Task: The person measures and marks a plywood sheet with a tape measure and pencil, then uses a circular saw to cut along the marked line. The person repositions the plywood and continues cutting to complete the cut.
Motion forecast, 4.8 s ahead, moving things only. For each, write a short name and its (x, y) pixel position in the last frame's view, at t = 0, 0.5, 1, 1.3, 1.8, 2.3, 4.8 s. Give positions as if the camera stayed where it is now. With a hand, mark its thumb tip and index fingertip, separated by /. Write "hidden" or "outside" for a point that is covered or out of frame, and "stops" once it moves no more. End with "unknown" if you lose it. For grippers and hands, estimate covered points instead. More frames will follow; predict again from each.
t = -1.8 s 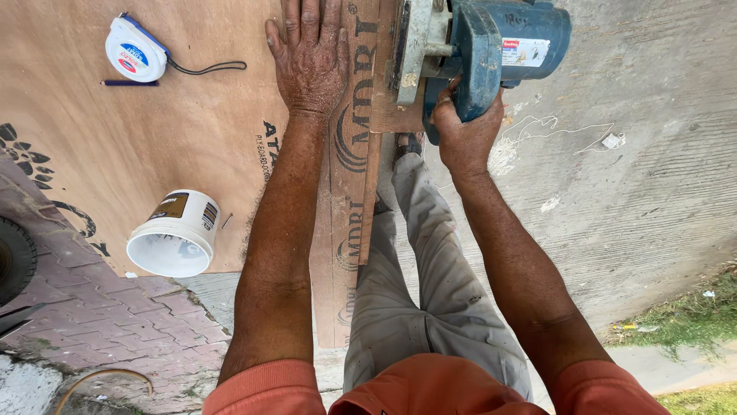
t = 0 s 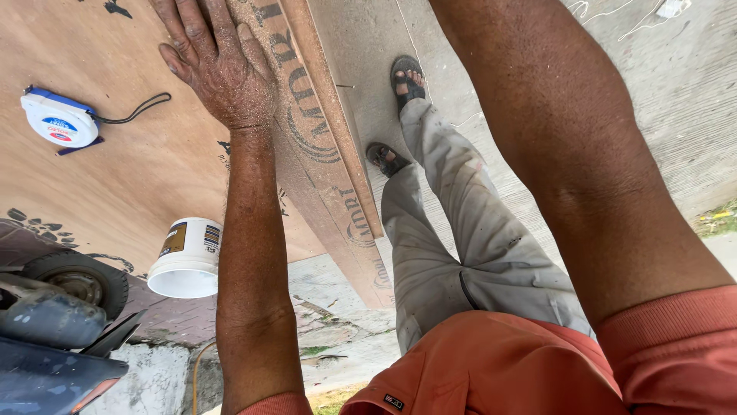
blue circular saw with wooden base: hidden hidden hidden (382, 40) (383, 31) outside outside

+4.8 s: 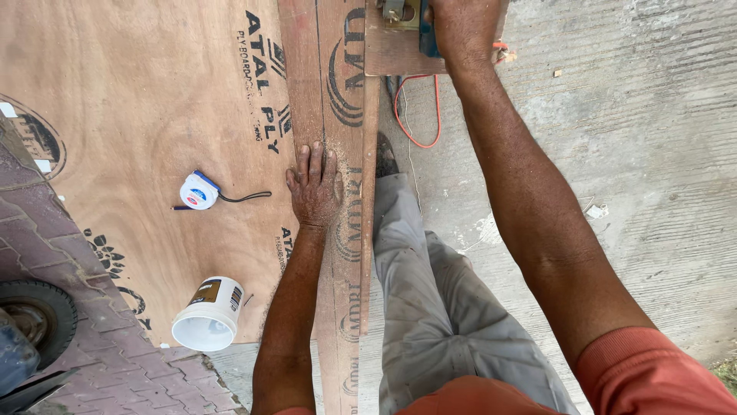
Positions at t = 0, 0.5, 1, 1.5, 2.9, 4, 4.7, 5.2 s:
blue circular saw with wooden base: (417, 21) outside outside outside outside (413, 112) (442, 18) outside
left hand: (340, 172)/(332, 148) outside unknown
right hand: outside (423, 5)/outside (418, 23)/outside (422, 32)/(436, 0) outside (383, 175)/(402, 155) (413, 89)/(424, 68) outside

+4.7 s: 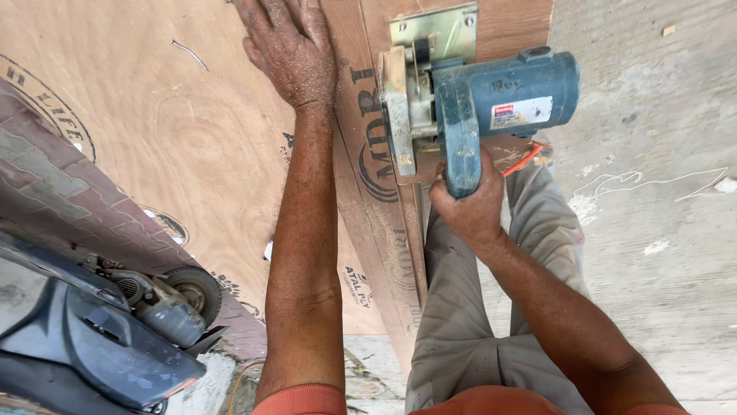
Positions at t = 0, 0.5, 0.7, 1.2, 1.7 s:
blue circular saw with wooden base: (466, 104) outside outside outside outside
left hand: (309, 5)/outside outside outside outside (334, 1)/outside
right hand: (441, 180)/(451, 159) (456, 74)/(467, 46) (459, 46)/(473, 16) (460, 20)/outside outside

